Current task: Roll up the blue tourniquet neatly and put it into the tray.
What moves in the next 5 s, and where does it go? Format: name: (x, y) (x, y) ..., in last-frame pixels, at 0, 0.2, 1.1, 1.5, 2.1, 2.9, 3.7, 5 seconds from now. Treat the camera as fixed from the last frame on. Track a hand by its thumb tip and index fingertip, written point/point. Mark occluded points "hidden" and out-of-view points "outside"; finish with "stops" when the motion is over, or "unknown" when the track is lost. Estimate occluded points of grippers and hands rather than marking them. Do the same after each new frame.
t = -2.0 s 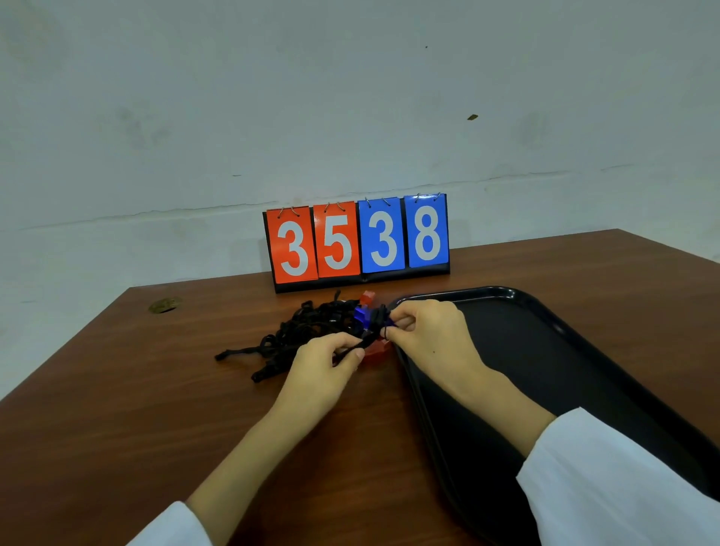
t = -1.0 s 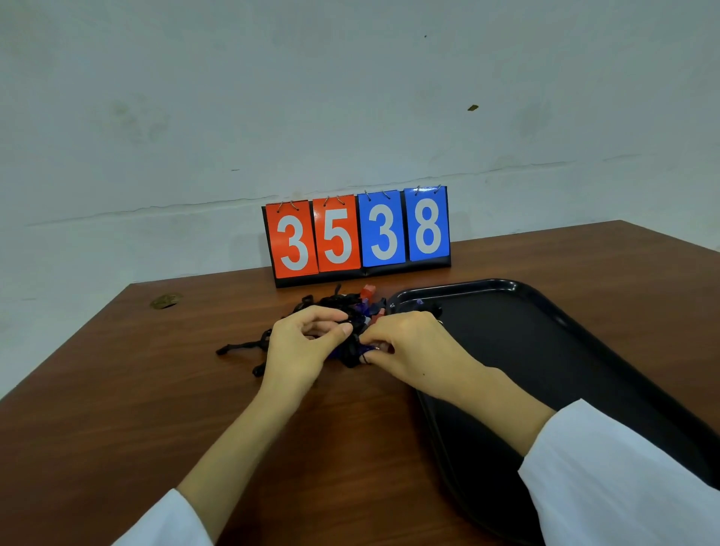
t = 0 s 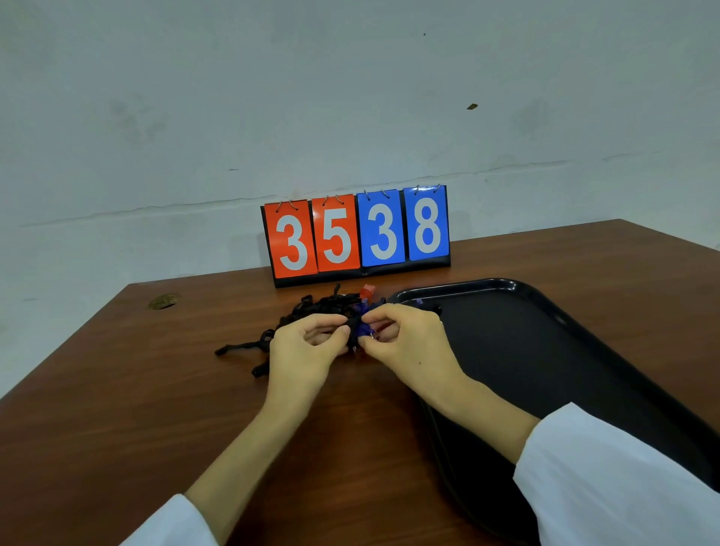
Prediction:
blue tourniquet with black strap: (357, 331) (357, 324) (355, 335) (354, 339) (358, 337) (348, 350) (481, 296) (480, 309)
left hand: (346, 328)/(348, 313) (341, 326)/(349, 304) (348, 336)/(342, 301) (341, 335)/(317, 295) (341, 336)/(354, 321) (334, 327)/(344, 337) (336, 330)/(347, 327) (330, 344)/(347, 334)
right hand: (361, 334)/(360, 311) (359, 329)/(362, 306) (356, 353)/(357, 337) (356, 338)/(360, 324) (362, 333)/(366, 318) (352, 346)/(350, 327) (484, 292)/(483, 278) (343, 302)/(368, 300)

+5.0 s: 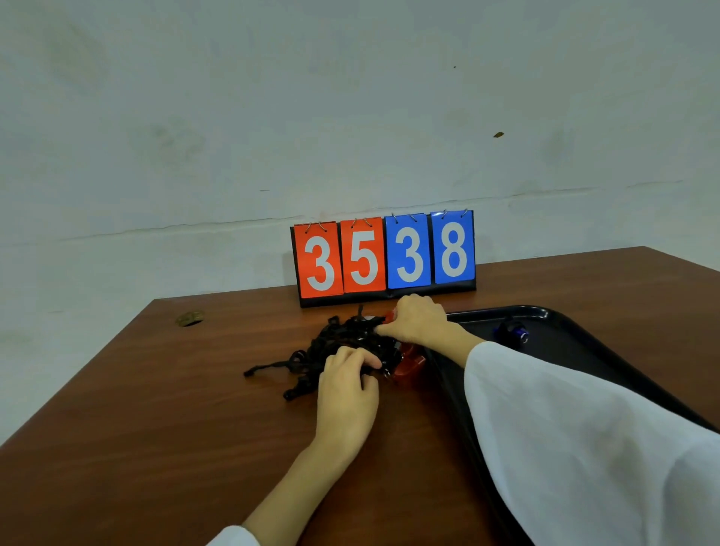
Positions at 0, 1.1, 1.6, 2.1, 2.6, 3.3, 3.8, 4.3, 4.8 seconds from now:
blue tourniquet with black strap: hidden (410, 285) (406, 255) (437, 239) (512, 272) (426, 232) (438, 293) (424, 357) (408, 342)
left hand: (365, 370)/(382, 360) (393, 338)/(395, 303) (405, 279)/(418, 291) (362, 285)/(363, 286) (323, 333)/(324, 313) (436, 301)/(427, 269) (414, 343)/(417, 345) (402, 342)/(413, 344) (400, 336)/(413, 348)
right hand: (373, 326)/(398, 324) (379, 278)/(391, 246) (393, 265)/(401, 252) (430, 243)/(429, 230) (509, 277)/(516, 266) (417, 241)/(418, 228) (432, 303)/(435, 283) (431, 362)/(421, 352) (423, 356)/(403, 351)

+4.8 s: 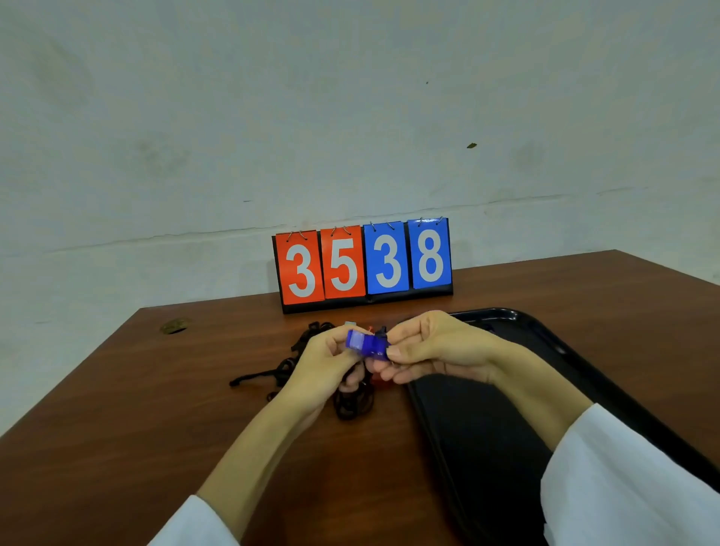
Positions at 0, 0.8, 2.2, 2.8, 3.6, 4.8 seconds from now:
blue tourniquet with black strap: (369, 343) (405, 358) (392, 303) (381, 323) (419, 327) (410, 321)
left hand: (367, 338)/(380, 349) (396, 358)/(402, 356) (393, 356)/(364, 283) (380, 339)/(397, 329) (409, 361)/(414, 366) (382, 339)/(394, 371)
right hand: (386, 357)/(369, 352) (412, 357)/(403, 340) (409, 321)/(398, 313) (396, 339)/(383, 334) (433, 332)/(432, 314) (428, 331)/(426, 314)

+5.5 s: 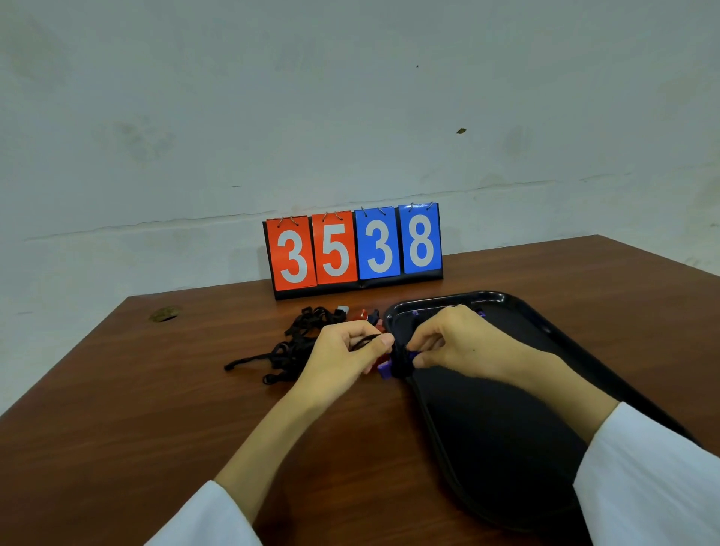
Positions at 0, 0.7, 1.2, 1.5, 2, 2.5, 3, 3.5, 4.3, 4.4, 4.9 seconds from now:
blue tourniquet with black strap: (399, 361) (386, 319) (402, 319) (400, 332) (391, 346) (390, 354) (385, 364) (384, 360) (388, 359) stops
left hand: (390, 332)/(392, 349) (382, 319)/(390, 354) (397, 346)/(404, 341) (386, 338)/(389, 328) (380, 339)/(386, 328) (381, 346)/(386, 336) (375, 360)/(382, 361) (374, 350)/(382, 342) (379, 352)/(363, 333) (381, 356)/(363, 325) (382, 354)/(389, 334)
right hand: (414, 361)/(401, 349) (402, 334)/(386, 332) (419, 326)/(418, 309) (409, 333)/(404, 318) (395, 344)/(388, 329) (394, 345)/(385, 333) (393, 360)/(385, 358) (391, 353)/(385, 343) (396, 353)/(390, 342) (398, 354)/(393, 342) (403, 350)/(397, 339)

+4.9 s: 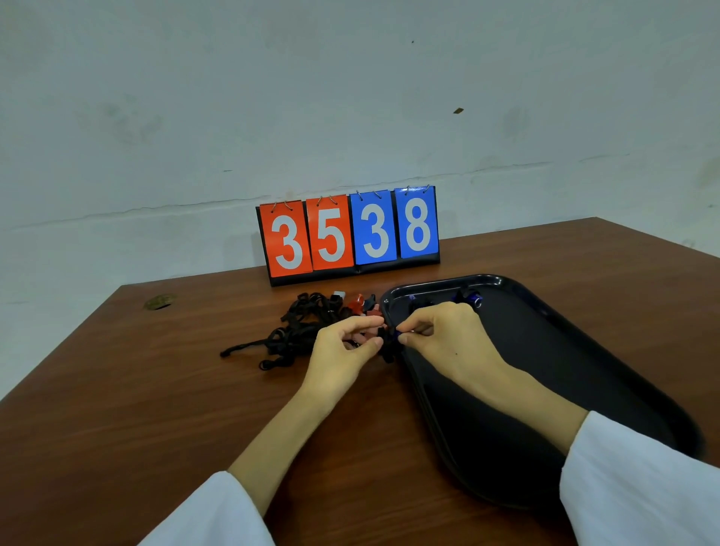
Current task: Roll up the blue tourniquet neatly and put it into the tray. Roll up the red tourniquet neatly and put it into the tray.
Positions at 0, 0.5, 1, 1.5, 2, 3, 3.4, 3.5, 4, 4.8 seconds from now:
blue tourniquet with black strap: (389, 341) (371, 369) (379, 321) (380, 318) (375, 320) (502, 286) hidden hidden hidden hidden
left hand: (379, 338)/(385, 318) (373, 331)/(376, 314) (353, 332)/(371, 293) (383, 325)/(374, 311) (374, 324)/(380, 313) (386, 342)/(387, 307) (375, 343)/(379, 311) (370, 339)/(374, 308) (329, 320)/(337, 309) (364, 340)/(359, 327)
right hand: (399, 333)/(393, 322) (389, 357)/(380, 349) (401, 330)/(392, 327) (394, 336)/(390, 334) (384, 338)/(379, 337) (486, 271)/(501, 288) (483, 251)/(506, 272) (461, 263)/(475, 263) (436, 280)/(444, 270) (361, 331)/(353, 319)

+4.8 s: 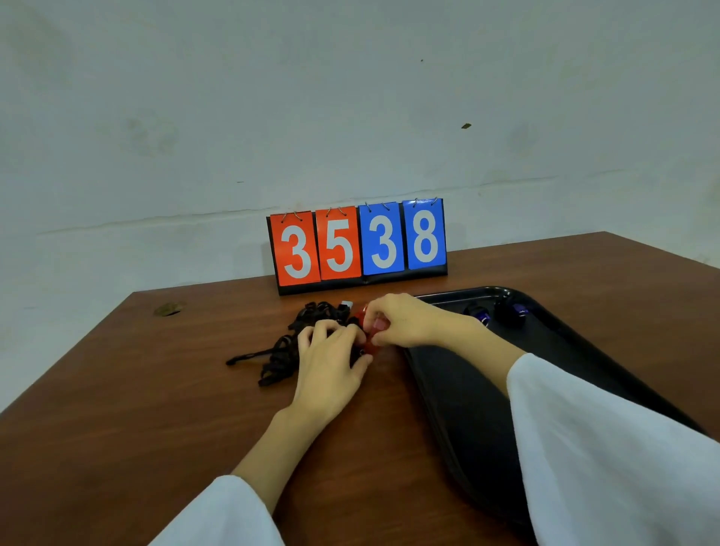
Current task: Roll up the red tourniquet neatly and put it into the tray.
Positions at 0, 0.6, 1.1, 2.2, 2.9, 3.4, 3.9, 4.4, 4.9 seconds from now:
red tourniquet with black strap: (378, 325) (404, 268) (383, 341) (405, 288) (373, 330) (390, 275) (394, 308) (357, 321) (390, 280)
left hand: (371, 349)/(366, 337) (356, 334)/(358, 320) (263, 319)/(267, 314) (388, 307)/(390, 314) (385, 303)/(389, 305) (382, 292)/(390, 304) (387, 311)/(387, 314) (370, 291)/(367, 296) (381, 298)/(379, 317)
right hand: (368, 340)/(361, 328) (409, 242)/(389, 265) (376, 338)/(398, 351) (401, 295)/(398, 298) (385, 335)/(373, 338) (399, 286)/(394, 287) (391, 310)/(383, 301) (374, 326)/(362, 317) (399, 287)/(395, 277)

